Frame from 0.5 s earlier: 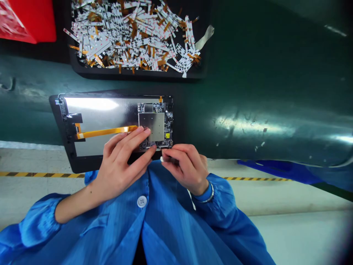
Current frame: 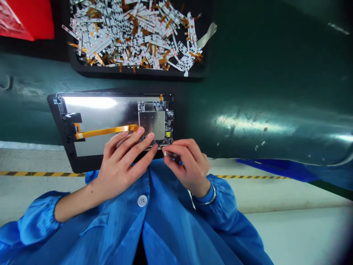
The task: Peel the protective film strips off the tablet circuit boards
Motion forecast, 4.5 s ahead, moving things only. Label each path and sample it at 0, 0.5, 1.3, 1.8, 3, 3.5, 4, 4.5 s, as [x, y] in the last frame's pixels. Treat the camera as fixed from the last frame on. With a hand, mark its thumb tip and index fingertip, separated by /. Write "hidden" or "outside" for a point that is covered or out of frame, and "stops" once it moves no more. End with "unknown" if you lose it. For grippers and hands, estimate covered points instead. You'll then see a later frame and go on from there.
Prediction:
open tablet on black foam pad: [116, 128] [116, 128] [116, 127] [116, 126] [122, 125] [121, 135] hidden hidden
metal tweezers: [173, 156] [179, 155] [182, 154] [186, 154] [226, 142] [196, 126] [232, 127] [217, 139]
right hand: [167, 150]/[165, 150] [166, 149]/[165, 150] [166, 147]/[167, 148] [166, 150]/[171, 149] [232, 135]/[210, 142] [178, 136]/[180, 117] [247, 108]/[223, 106] [223, 121]/[207, 118]

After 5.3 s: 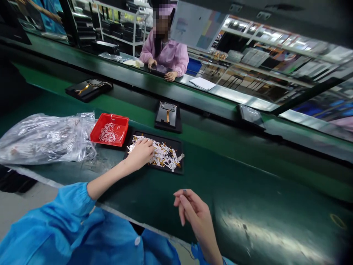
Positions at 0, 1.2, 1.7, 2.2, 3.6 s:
metal tweezers: [185, 196] [167, 153] [177, 152] [174, 158] [187, 166]
left hand: [153, 154]/[151, 152] [155, 151]/[154, 150] [157, 146]/[151, 148] [163, 160]/[159, 161] [102, 132]/[105, 131]
right hand: [180, 194]/[173, 195] [158, 150]/[157, 151] [168, 148]/[167, 152] [166, 152]/[167, 148] [180, 157]/[176, 159]

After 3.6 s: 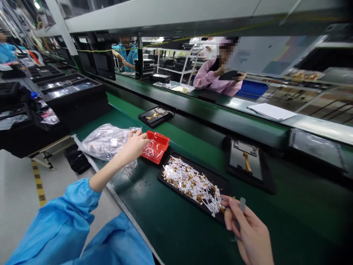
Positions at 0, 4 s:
right hand: [229, 199]/[220, 199] [217, 214]/[216, 214]

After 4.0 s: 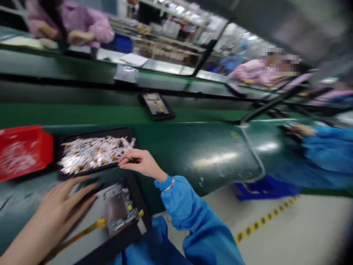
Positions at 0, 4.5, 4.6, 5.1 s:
metal tweezers: [132, 160] [135, 170] [130, 170] [126, 165]
right hand: [119, 169]/[120, 168] [127, 153]/[129, 160] [125, 156]/[128, 160] [116, 173]/[123, 165]

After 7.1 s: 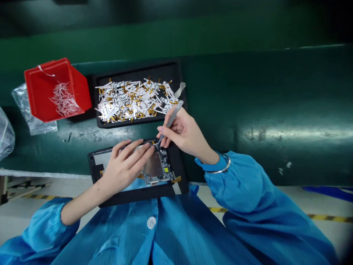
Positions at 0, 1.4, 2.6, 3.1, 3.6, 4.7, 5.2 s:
open tablet on black foam pad: [135, 169] [128, 172] stops
metal tweezers: [170, 122] [194, 202] [177, 200] [181, 203] hidden [182, 189] [183, 189]
left hand: [143, 159]/[155, 148] [168, 179]/[165, 171] [152, 205]/[163, 188] [152, 208]/[163, 188] [152, 208]/[163, 187] [152, 208]/[162, 187] [152, 205]/[162, 187]
right hand: [154, 128]/[167, 123] [185, 197]/[178, 186] [175, 195]/[163, 188] [173, 195]/[170, 188] unknown

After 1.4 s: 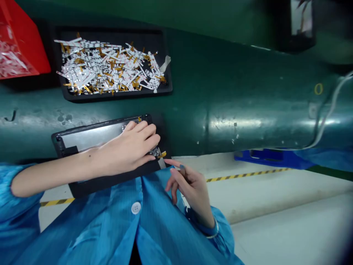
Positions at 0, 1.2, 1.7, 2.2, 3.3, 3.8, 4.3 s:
metal tweezers: [178, 171] [163, 173] [166, 175] hidden [168, 161] [168, 161] [168, 166]
left hand: [153, 156]/[151, 148] [139, 182]/[149, 164] [140, 184]/[149, 163] [140, 183]/[149, 163] [141, 183]/[149, 163] [139, 181]/[148, 163] [132, 173]/[146, 160]
right hand: [170, 168]/[162, 161] [160, 170]/[149, 164] [158, 170]/[154, 165] unknown

